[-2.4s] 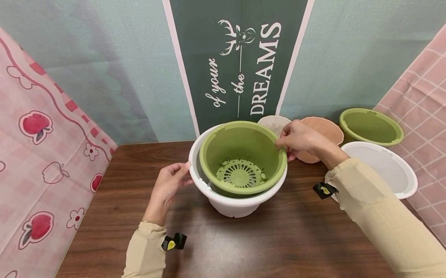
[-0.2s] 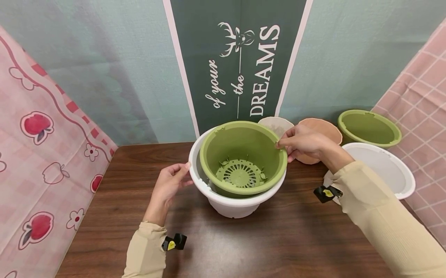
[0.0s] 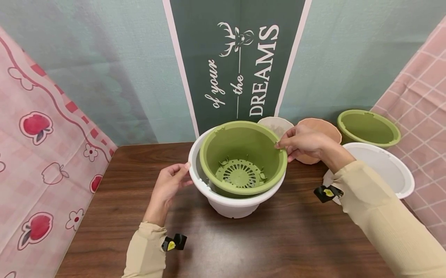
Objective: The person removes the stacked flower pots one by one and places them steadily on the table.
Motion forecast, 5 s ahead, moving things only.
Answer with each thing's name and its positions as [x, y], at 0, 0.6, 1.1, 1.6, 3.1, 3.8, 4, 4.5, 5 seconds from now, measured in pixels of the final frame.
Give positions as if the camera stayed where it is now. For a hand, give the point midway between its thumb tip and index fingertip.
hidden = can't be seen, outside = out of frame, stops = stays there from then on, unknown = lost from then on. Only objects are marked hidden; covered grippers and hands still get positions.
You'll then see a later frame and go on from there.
right hand: [282, 148] [284, 149] [284, 148] [280, 145] [281, 143] [279, 141] [278, 140] [279, 136] [280, 133]

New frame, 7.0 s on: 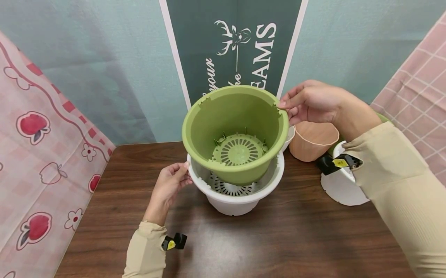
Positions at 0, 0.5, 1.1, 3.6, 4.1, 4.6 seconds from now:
green plastic flower pot: [236, 134] [239, 127] [245, 119] [328, 101] [335, 108] [331, 125]
right hand: [283, 108] [290, 100] [299, 91] [402, 78] [407, 90] [398, 107]

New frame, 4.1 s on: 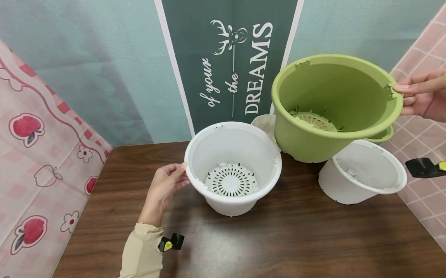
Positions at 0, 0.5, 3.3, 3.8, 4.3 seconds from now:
green plastic flower pot: [332, 107] [328, 123] [328, 138] [327, 140] [325, 142]
right hand: [404, 87] [395, 104] [390, 129] unknown

